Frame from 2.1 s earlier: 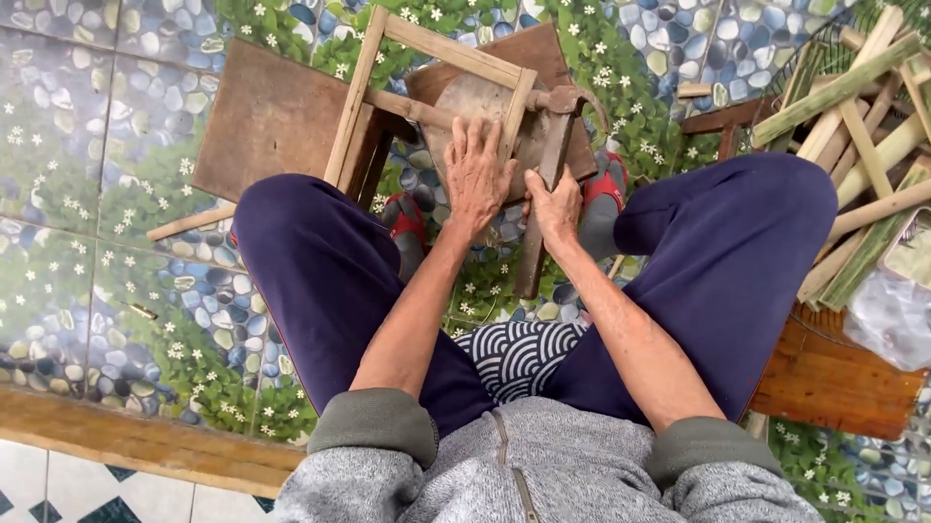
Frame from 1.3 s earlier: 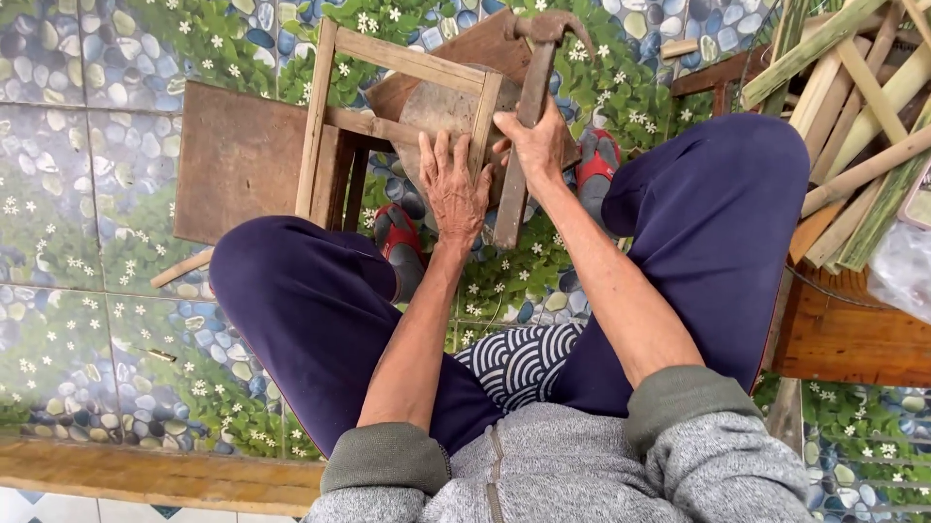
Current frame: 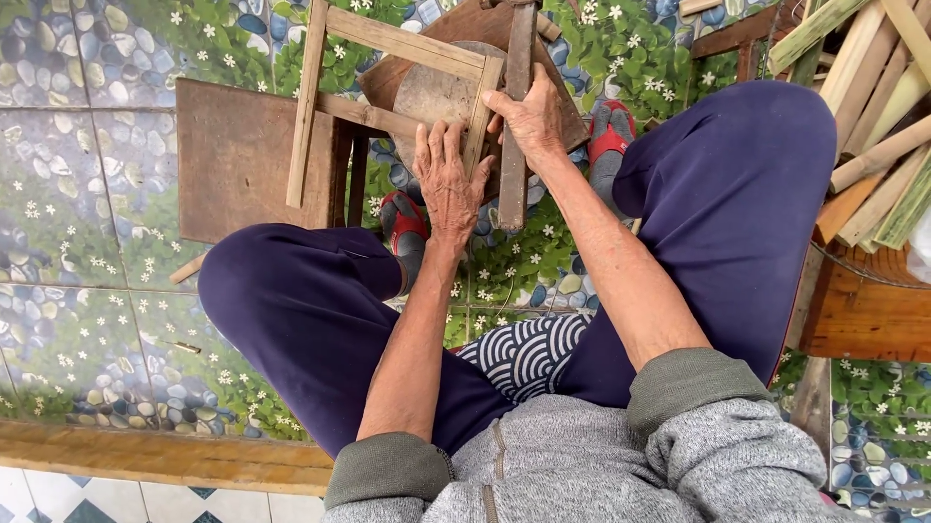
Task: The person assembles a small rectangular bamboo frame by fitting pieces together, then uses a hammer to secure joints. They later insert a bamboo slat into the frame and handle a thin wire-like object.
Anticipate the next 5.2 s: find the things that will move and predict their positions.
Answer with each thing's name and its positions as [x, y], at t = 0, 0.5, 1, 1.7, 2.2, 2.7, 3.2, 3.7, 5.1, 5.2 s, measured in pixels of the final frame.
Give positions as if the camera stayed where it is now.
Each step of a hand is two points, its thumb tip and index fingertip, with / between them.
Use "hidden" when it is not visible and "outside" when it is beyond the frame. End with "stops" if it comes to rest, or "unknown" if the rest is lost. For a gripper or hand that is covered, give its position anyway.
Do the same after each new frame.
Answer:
brown bamboo frame: [394, 94] [393, 93] [391, 94] [396, 96] [385, 107] [374, 117] [380, 117] [394, 121] [397, 104] [397, 104]
claw hammer with wooden handle: [518, 94] [517, 94] [517, 96] [518, 94] [541, 89] [485, 128] [484, 125] [503, 177] [554, 213] [555, 208]
left hand: [491, 156]/[463, 126] [487, 156]/[466, 131] [478, 165]/[459, 131] [468, 175]/[458, 131] [475, 177]/[460, 132] [471, 171]/[456, 140] [475, 181]/[475, 194] [467, 184]/[476, 205] stops
right hand: [482, 91]/[505, 74] [482, 92]/[506, 78] [482, 91]/[505, 75] [482, 92]/[505, 76] [504, 92]/[532, 73] [460, 141]/[477, 122] [450, 145]/[471, 123] [502, 201]/[515, 182] [535, 206]/[544, 211] [538, 202]/[545, 205]

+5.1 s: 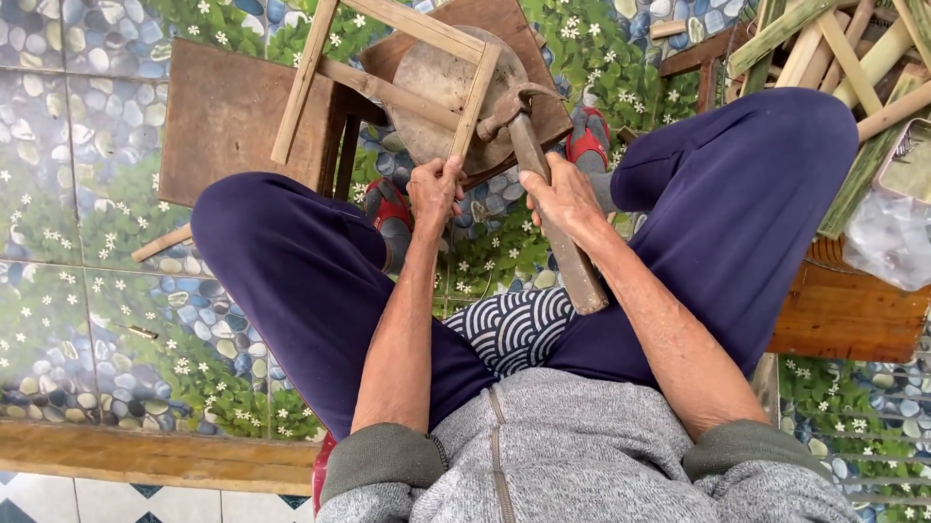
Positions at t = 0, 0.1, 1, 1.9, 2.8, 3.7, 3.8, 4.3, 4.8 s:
claw hammer with wooden handle: [541, 182] [542, 176] [503, 156] [504, 139] [499, 154] [501, 152] [505, 159] [503, 156] [520, 166]
right hand: [524, 173]/[531, 180] [527, 169]/[533, 175] [512, 183]/[522, 162] [503, 174]/[518, 149] [508, 181]/[523, 159] [514, 168]/[531, 149] [512, 179]/[527, 161] [509, 178]/[525, 157] [507, 158]/[520, 170]

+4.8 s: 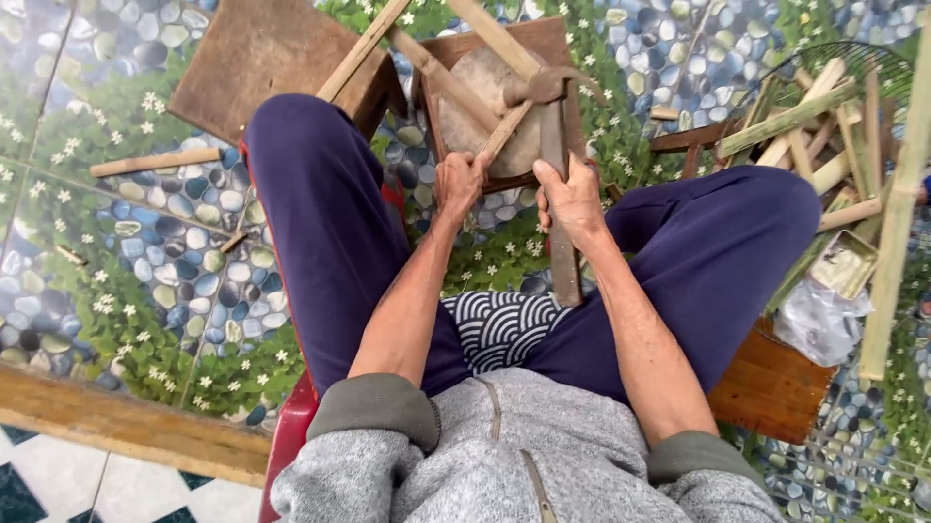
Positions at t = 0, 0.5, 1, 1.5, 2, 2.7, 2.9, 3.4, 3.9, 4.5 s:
brown bamboo frame: [449, 64] outside outside outside outside outside outside outside outside outside
claw hammer with wooden handle: [556, 167] [871, 194] [761, 261] stops
green bamboo frame: [812, 157] [812, 157] [812, 157] [812, 157] [812, 157] [812, 157] [812, 157] [812, 157] [820, 168] [856, 161]
left hand: [494, 148]/[487, 177] [515, 109]/[515, 137] [621, 78]/[595, 105] [614, 20]/[590, 39] [603, 29]/[608, 16] outside outside outside outside outside
right hand: [543, 159]/[549, 175] [857, 172]/[853, 186] [802, 236]/[806, 233] [606, 37]/[603, 8] [611, 13]/outside [712, 6]/outside [714, 9]/outside [806, 112]/[812, 105] [751, 160]/[757, 150] [785, 121]/[806, 134]

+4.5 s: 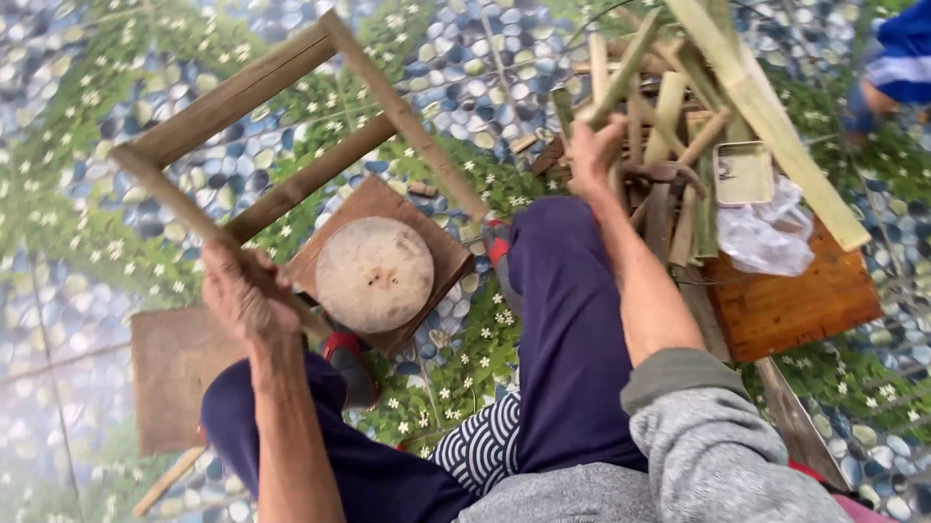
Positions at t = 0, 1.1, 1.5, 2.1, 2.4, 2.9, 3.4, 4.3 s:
brown bamboo frame: [288, 160] [293, 148] [289, 145] [300, 145] [296, 146] [282, 171] [274, 188] [282, 177]
green bamboo frame: [662, 105] [668, 68] [489, 24] [301, 134] [294, 147] [287, 152] [270, 184] [287, 191]
left hand: [208, 247]/[228, 254] [223, 240]/[240, 246] [208, 243]/[246, 247] [244, 243]/[265, 232] [243, 236]/[264, 228] [242, 238]/[263, 221] [272, 232]/[240, 227] [228, 260]/[218, 254]
right hand: [580, 121]/[607, 114] [642, 119]/[651, 93] [456, 170]/[462, 139] [300, 276]/[313, 247] [290, 285]/[301, 253] [299, 284]/[305, 250] [296, 294]/[297, 262] [379, 201]/[405, 121]

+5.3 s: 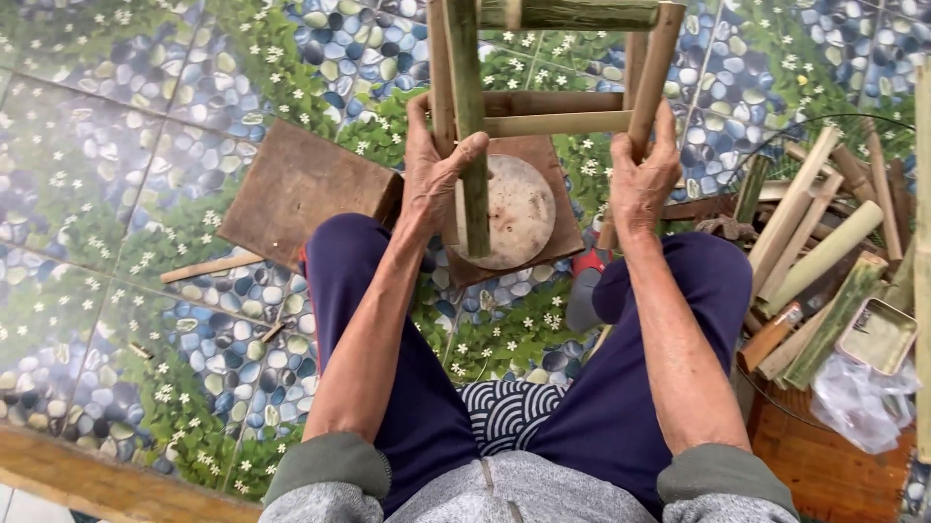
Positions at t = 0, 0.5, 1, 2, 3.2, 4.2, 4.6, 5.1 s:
brown bamboo frame: [535, 87] [543, 87] [542, 84] [545, 92] [528, 107] [510, 77] [528, 82] [525, 77]
green bamboo frame: [557, 99] [572, 96] [575, 97] [571, 100] [558, 114] [594, 86] [545, 86] [538, 93]
left hand: [480, 133]/[446, 96] [463, 123]/[459, 92] [469, 124]/[455, 88] [516, 170]/[471, 90] [464, 127]/[467, 111] [423, 114]/[432, 105] [451, 122]/[453, 120] [435, 120]/[432, 103]
right hand: [624, 136]/[660, 98] [635, 134]/[663, 102] [634, 129]/[650, 113] [631, 130]/[648, 101] [612, 127]/[627, 110] [647, 110]/[660, 98] [612, 122]/[637, 100] [613, 123]/[647, 95]

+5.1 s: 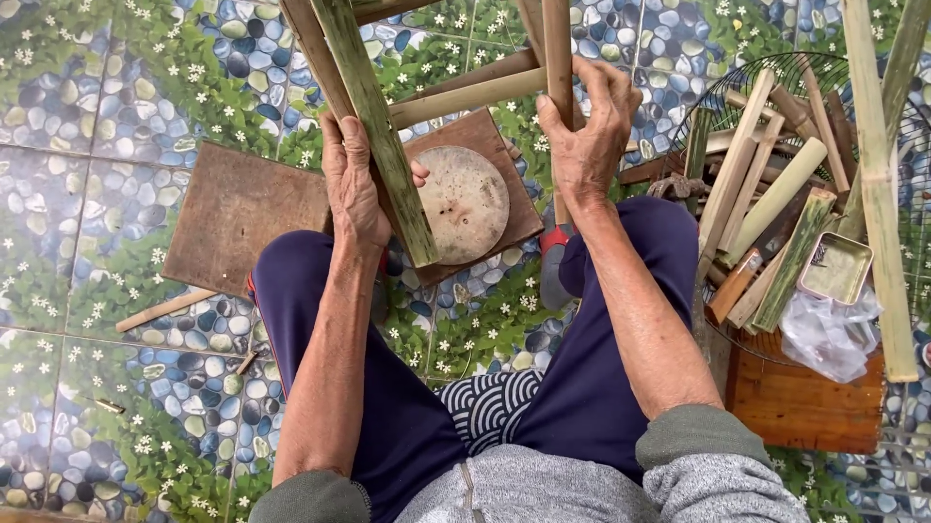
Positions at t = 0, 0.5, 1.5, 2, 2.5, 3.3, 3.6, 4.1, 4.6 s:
brown bamboo frame: [444, 61] [441, 78] [248, 216] [240, 215] stops
green bamboo frame: [463, 76] [470, 70] [249, 216] [240, 220] stops
left hand: [352, 122]/[349, 103] [383, 122]/[351, 95] [212, 267]/[193, 271] [297, 152]/[261, 130] [480, 210]/[489, 170] [463, 229]/[494, 207] [466, 226]/[497, 218] [476, 224]/[505, 194] [470, 219]/[500, 195]
right hand: [543, 96]/[572, 62] [537, 97]/[558, 44] [559, 81]/[563, 58] [541, 84]/[544, 63] [504, 232]/[508, 228] [463, 256]/[469, 239] [473, 236]/[479, 240] [472, 222]/[472, 225] [470, 222]/[466, 223]

